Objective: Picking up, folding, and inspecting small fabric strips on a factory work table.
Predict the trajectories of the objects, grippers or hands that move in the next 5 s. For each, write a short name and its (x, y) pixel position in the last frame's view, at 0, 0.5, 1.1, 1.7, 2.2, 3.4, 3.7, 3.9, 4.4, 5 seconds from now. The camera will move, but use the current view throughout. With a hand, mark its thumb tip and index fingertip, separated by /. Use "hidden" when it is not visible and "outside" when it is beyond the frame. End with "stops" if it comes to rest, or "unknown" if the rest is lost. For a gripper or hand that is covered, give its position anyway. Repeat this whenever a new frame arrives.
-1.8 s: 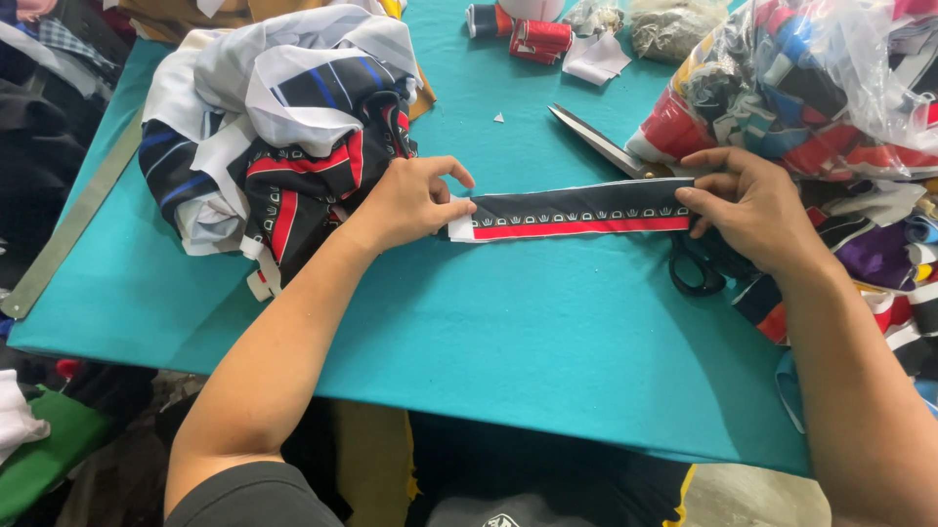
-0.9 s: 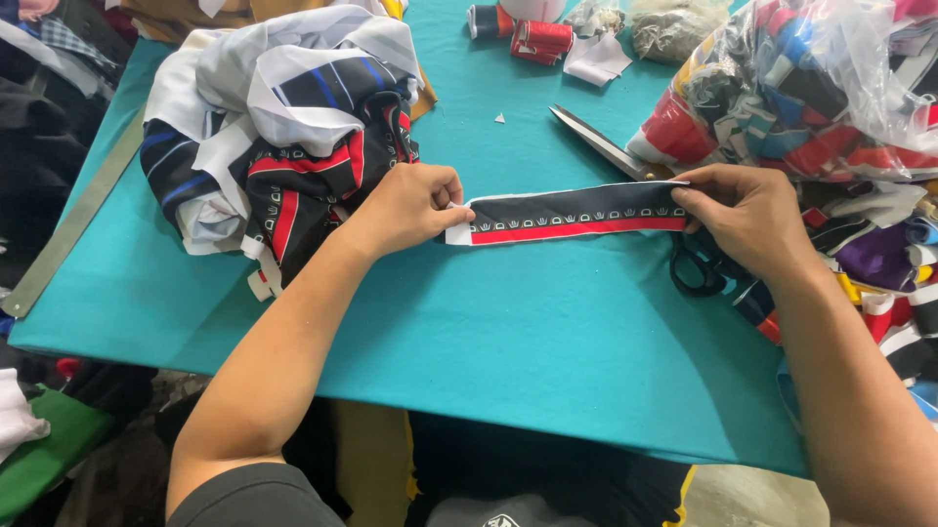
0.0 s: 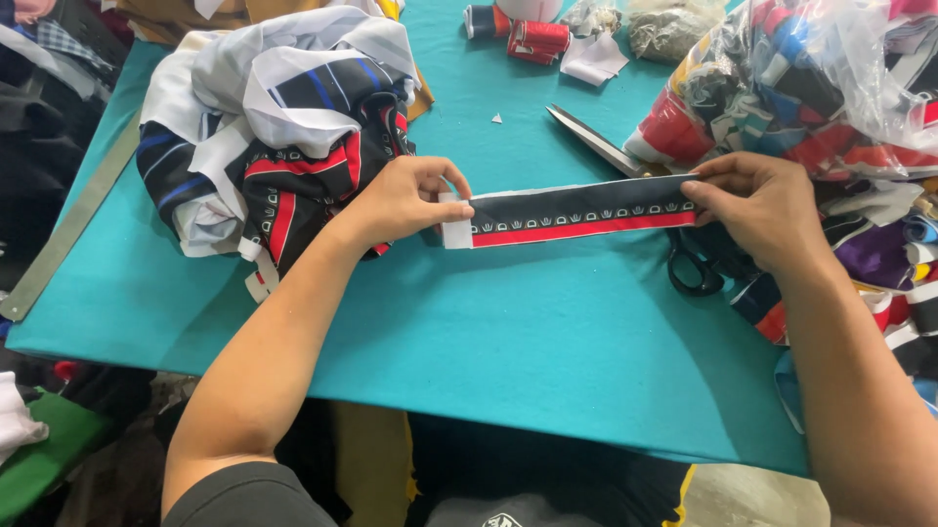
black and red patterned fabric strip: (572, 212) (574, 209) (531, 215) (479, 226) (506, 217) (546, 233) (553, 240) (555, 245) (547, 222) (551, 210)
left hand: (471, 213)/(466, 205) (466, 209)/(470, 206) (450, 204)/(468, 191) (449, 185)/(461, 199) (474, 211)/(478, 196) (509, 237)/(542, 235) (510, 230)/(529, 229) (515, 228)/(524, 234) (498, 213)/(501, 204) (498, 202)/(503, 193)
right hand: (687, 185)/(692, 182) (689, 175)/(686, 173) (560, 173)/(560, 152) (464, 209)/(461, 183) (591, 225)/(619, 196) (545, 248)/(546, 230) (574, 251)/(581, 235) (579, 249)/(586, 244) (581, 222)/(584, 210) (597, 206)/(595, 203)

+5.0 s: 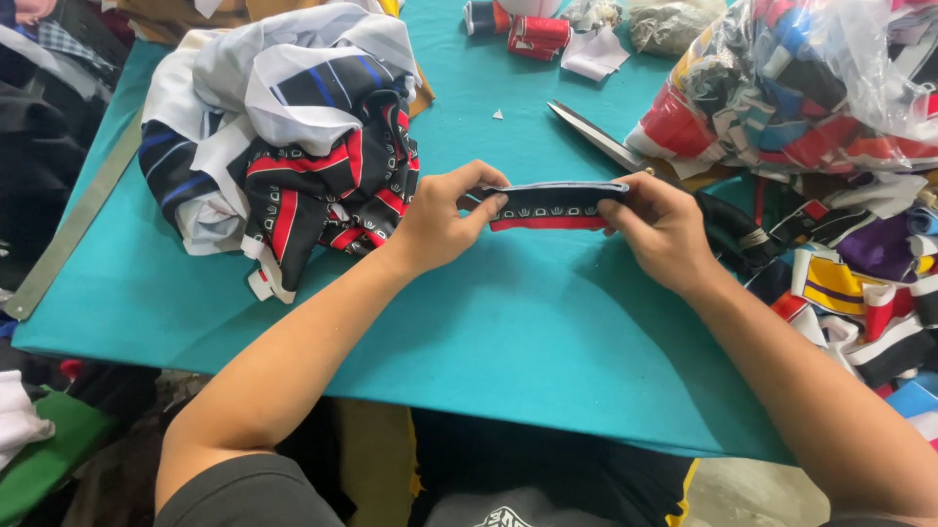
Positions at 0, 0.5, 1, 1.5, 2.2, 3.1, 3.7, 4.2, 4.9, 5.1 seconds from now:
black and red patterned fabric strip: (554, 206) (568, 220) (601, 217) (604, 216) (592, 225) (584, 183) (579, 199) (580, 188) (595, 188) (595, 187)
left hand: (502, 198)/(507, 189) (515, 230)/(530, 205) (562, 230)/(579, 233) (578, 239)/(585, 235) (571, 232)/(583, 229) (536, 182)/(545, 173) (548, 190)/(557, 182) (535, 179)/(539, 177) (542, 180)/(543, 181) (549, 178)/(547, 174)
right hand: (601, 202)/(598, 199) (612, 195)/(606, 190) (645, 184)/(642, 176) (646, 180)/(644, 169) (615, 200)/(613, 195) (642, 188)/(640, 168) (602, 215)/(600, 196) (618, 204)/(614, 189) (639, 185)/(641, 183) (638, 183)/(639, 180)

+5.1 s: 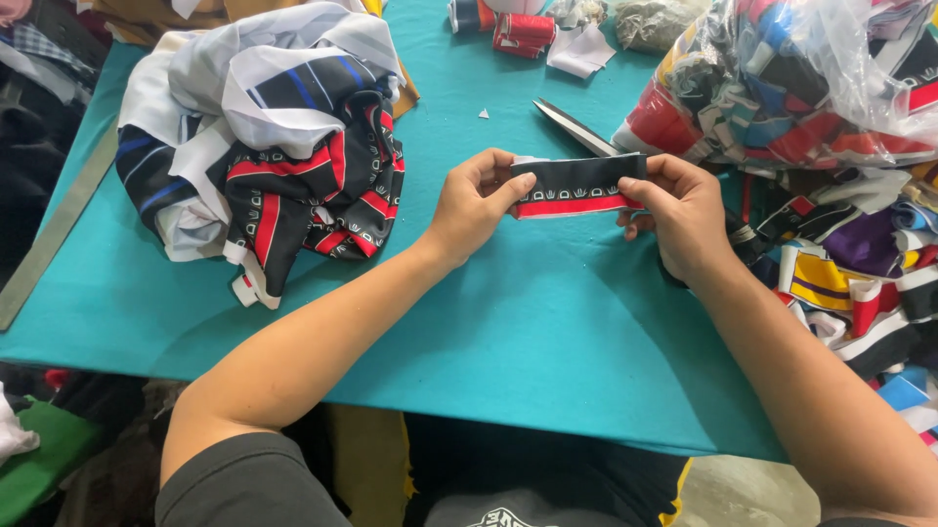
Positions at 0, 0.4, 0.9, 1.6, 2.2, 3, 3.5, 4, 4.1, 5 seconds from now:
black and red patterned fabric strip: (577, 186) (571, 205) (558, 221) (581, 233) (570, 232) (568, 225) (565, 224) (553, 238) (554, 237) (553, 245)
left hand: (531, 177)/(529, 173) (551, 199)/(547, 189) (552, 210)/(551, 202) (574, 240)/(575, 246) (555, 231)/(557, 221) (549, 222)/(553, 211) (542, 209)/(550, 202) (547, 219)/(558, 207) (549, 218)/(557, 206) (560, 235)/(565, 217)
right hand: (621, 181)/(621, 177) (594, 206)/(599, 199) (564, 232)/(563, 217) (580, 230)/(575, 212) (586, 228)/(568, 214) (578, 228)/(576, 216) (564, 235)/(562, 222) (558, 250)/(557, 251) stops

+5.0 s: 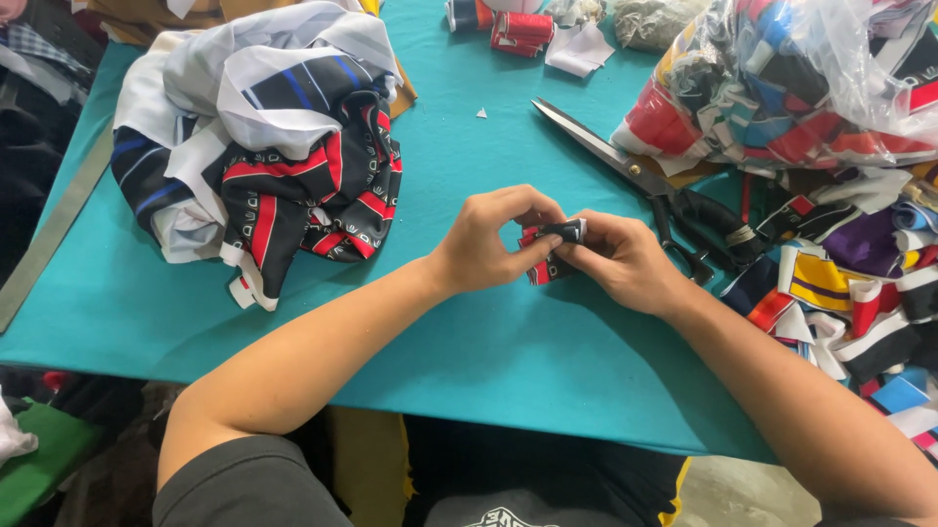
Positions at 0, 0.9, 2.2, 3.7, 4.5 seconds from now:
black and red patterned fabric strip: (550, 246) (565, 220) (569, 221) (560, 215) (561, 212)
left hand: (557, 236)/(561, 218) (558, 224)/(548, 221) (563, 226)/(556, 218) (548, 215)/(550, 202) (553, 220)/(555, 209)
right hand: (551, 249)/(548, 248) (559, 228)/(547, 213) (571, 218)/(557, 206) stops

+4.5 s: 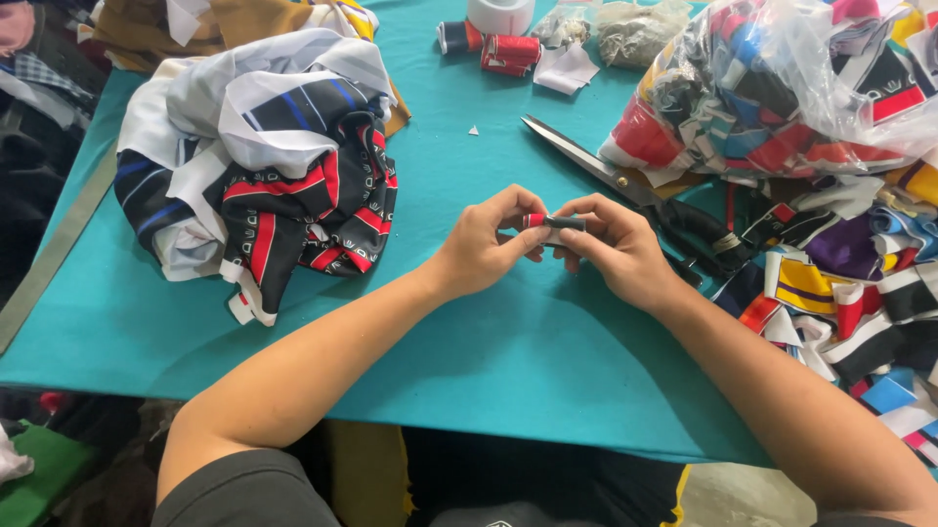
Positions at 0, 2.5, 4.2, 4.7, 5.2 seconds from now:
clear plastic bag of fabric rolls: (774, 85) (823, 97) (789, 97) stops
left hand: (545, 230)/(547, 220) (747, 74)/(758, 87) (846, 52)/outside (772, 239)/(781, 214) (776, 248)/(784, 237)
right hand: (561, 232)/(554, 220) (817, 65)/(829, 40) outside (864, 215)/(875, 206) (855, 212)/(876, 199)

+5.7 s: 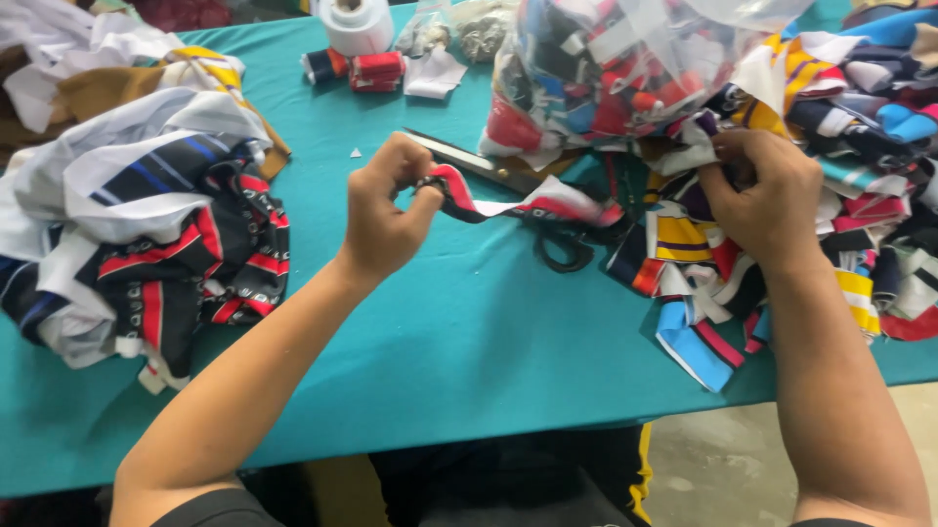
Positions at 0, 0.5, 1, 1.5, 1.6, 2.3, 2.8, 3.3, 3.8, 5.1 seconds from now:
black and red patterned fabric strip with white backing: (516, 202) (454, 246) (415, 233) (447, 289) (450, 283) (425, 270) (420, 252) (421, 255) (414, 265) (457, 257)
left hand: (432, 189)/(423, 187) (398, 226)/(409, 226) (322, 197)/(334, 190) (347, 201)/(362, 169) (390, 241)/(411, 210) (412, 249)/(399, 227) (396, 231)/(380, 231) (379, 218)/(380, 221) (362, 240)/(394, 243) (423, 260)/(422, 235)
right hand: (704, 156)/(716, 141) (477, 264)/(469, 209) (451, 246)/(445, 258) (461, 269)/(425, 249) (467, 266)/(428, 232) (433, 245)/(398, 213) (406, 231)/(362, 200) (426, 262)/(406, 237) (433, 265)/(421, 239) (450, 237)/(440, 240)

